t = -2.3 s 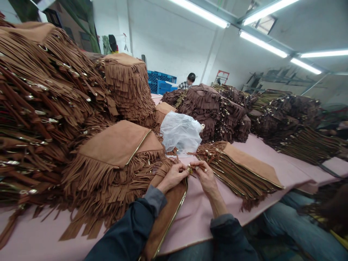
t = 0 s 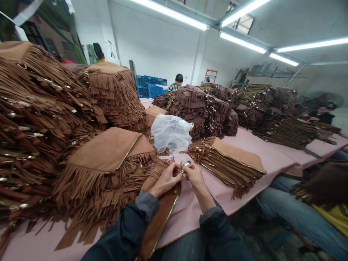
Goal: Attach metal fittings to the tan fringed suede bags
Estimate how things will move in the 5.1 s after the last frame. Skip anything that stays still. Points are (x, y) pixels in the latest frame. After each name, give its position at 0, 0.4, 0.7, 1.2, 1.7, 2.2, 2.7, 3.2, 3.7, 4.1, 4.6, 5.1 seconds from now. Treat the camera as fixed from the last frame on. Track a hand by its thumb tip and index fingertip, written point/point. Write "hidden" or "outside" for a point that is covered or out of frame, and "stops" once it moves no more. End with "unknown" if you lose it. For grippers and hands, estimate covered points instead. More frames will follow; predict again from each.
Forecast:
small mallet with black handle: (199, 181) (199, 181) (205, 183) (208, 186) (205, 187) (205, 184) (201, 185) stops
tan fringed suede bag: (159, 212) (159, 213) (161, 213) (162, 212) (162, 211) (163, 209) (163, 209) (188, 196) (234, 145) (233, 151) (233, 147) (237, 151)
small suede pull strap: hidden hidden hidden hidden hidden hidden hidden hidden hidden (166, 151) (171, 149) (175, 178)
left hand: (182, 175)/(182, 172) (182, 176)/(182, 178) (185, 176)/(183, 177) (183, 177)/(183, 178) (183, 176)/(181, 178) (182, 173)/(182, 173) (178, 169)/(179, 168) (165, 161)/(166, 159) (167, 170)/(168, 171) (167, 160)/(168, 161) (169, 153)/(170, 148) (173, 176)/(173, 174)

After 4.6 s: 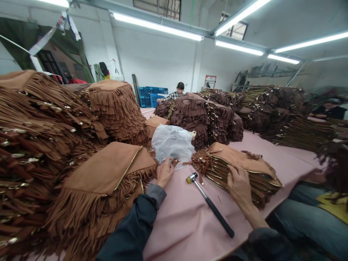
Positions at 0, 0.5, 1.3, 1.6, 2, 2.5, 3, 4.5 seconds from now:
tan fringed suede bag: (241, 159) (248, 166) stops
tan fringed suede bag: (103, 170) (103, 170) (103, 170) (105, 173) (143, 229) (149, 238) (151, 246) (156, 246)
small suede pull strap: (174, 162) (178, 197) (185, 198) (187, 198) (186, 198) (191, 195) (183, 193) (183, 194)
left hand: (171, 167)/(172, 161) (176, 195)/(177, 193) (145, 197)/(148, 187) (109, 198)/(110, 200) (163, 205)/(162, 206) (173, 191)/(172, 193) (178, 201)/(180, 200) (181, 197)/(180, 198)
right hand: (230, 174)/(227, 167) (182, 191)/(182, 196) (181, 199)/(180, 205) (181, 200)/(180, 206) (181, 198)/(181, 203) (188, 194)/(187, 196) (189, 190)/(188, 191) (201, 193)/(200, 189)

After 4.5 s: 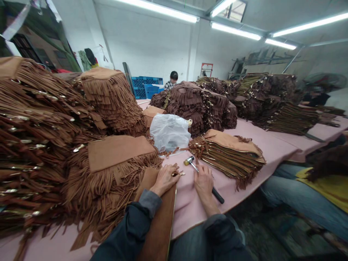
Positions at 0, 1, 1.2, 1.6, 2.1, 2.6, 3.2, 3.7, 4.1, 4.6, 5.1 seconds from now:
small mallet with black handle: (204, 179) (202, 184) (200, 187) (203, 183) stops
tan fringed suede bag: (159, 214) (160, 218) (159, 218) (158, 215) (164, 208) (247, 107) (236, 142) stops
tan fringed suede bag: (120, 153) (120, 153) (120, 153) (120, 153) (120, 153) (120, 153) (120, 153) (120, 153) (120, 153) (122, 158) (158, 197)
small suede pull strap: hidden hidden hidden hidden hidden hidden (170, 153) (176, 165) (178, 179) (187, 174) (190, 175)
left hand: (178, 176)/(178, 176) (178, 175)/(177, 176) (178, 175)/(177, 175) (177, 172)/(177, 172) (171, 165)/(171, 162) (157, 169)/(158, 169) (167, 157)/(168, 157) (170, 165)/(171, 169) (173, 177)/(173, 175) (135, 165)/(135, 166) (160, 195)/(157, 197)
right hand: (196, 171)/(195, 168) (197, 177)/(195, 183) (196, 181)/(194, 184) (194, 176)/(191, 174) (171, 197)/(167, 189) (240, 126)/(240, 120) (185, 175)/(181, 173) (187, 173)/(184, 166) (180, 181)/(178, 183) (185, 177)/(184, 173) (188, 175)/(187, 173)

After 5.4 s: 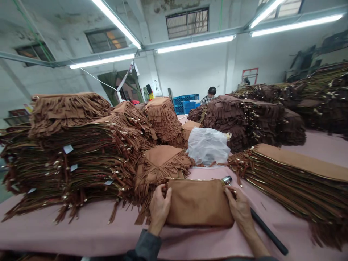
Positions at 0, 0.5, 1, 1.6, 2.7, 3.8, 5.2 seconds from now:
small mallet with black handle: (251, 210) (251, 210) (251, 210) (251, 210) (251, 210) (251, 210) (244, 204)
tan fringed suede bag: (197, 203) (198, 202) (191, 206) (198, 216) (199, 218) (199, 216) (201, 220)
small suede pull strap: (230, 189) (230, 192) (235, 193) (221, 180) (221, 180) (218, 181) (219, 184)
left hand: (170, 188)/(168, 187) (177, 173)/(177, 176) (205, 165)/(205, 168) (217, 179)/(217, 184) (218, 182)/(219, 179) (218, 185)/(220, 183) (217, 185)/(218, 185)
right hand: (228, 190)/(227, 188) (225, 193)/(223, 191) (232, 194)/(228, 193) (226, 181)/(225, 180) (228, 181)/(227, 181) (226, 183)/(222, 179) (236, 195)/(233, 196)

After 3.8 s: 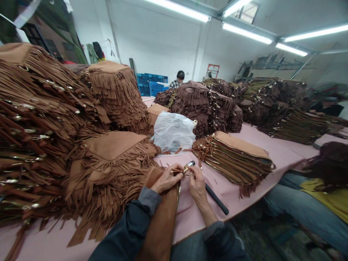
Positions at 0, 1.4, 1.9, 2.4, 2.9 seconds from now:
tan fringed suede bag: (162, 214) (164, 215) (162, 215) (163, 216) (192, 195)
left hand: (183, 176)/(185, 173) (181, 175)/(182, 174) (181, 174)/(181, 174) (181, 173)/(182, 172) (159, 166)/(160, 165)
right hand: (190, 172)/(186, 168) (197, 181)/(195, 182) (202, 179)/(200, 175) (176, 197)/(179, 191) (203, 173)/(198, 167)

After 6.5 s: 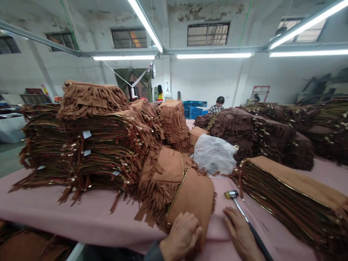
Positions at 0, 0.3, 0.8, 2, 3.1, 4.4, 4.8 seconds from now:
tan fringed suede bag: (192, 205) (194, 207) (211, 214) (205, 214) (199, 201) (197, 214) (199, 212)
small suede pull strap: hidden hidden hidden hidden (222, 169) (223, 182) (226, 181)
left hand: (199, 228)/(197, 229) (186, 187)/(185, 182) (214, 201)/(217, 202) (212, 181)/(213, 181) (211, 176)/(211, 181) (216, 184)/(214, 183) (217, 183)/(217, 184)
right hand: (227, 219)/(224, 212) (224, 217)/(222, 210) (206, 218)/(209, 202) (203, 227)/(203, 212) (226, 171)/(223, 170) (220, 180)/(219, 187) (224, 181)/(222, 182)

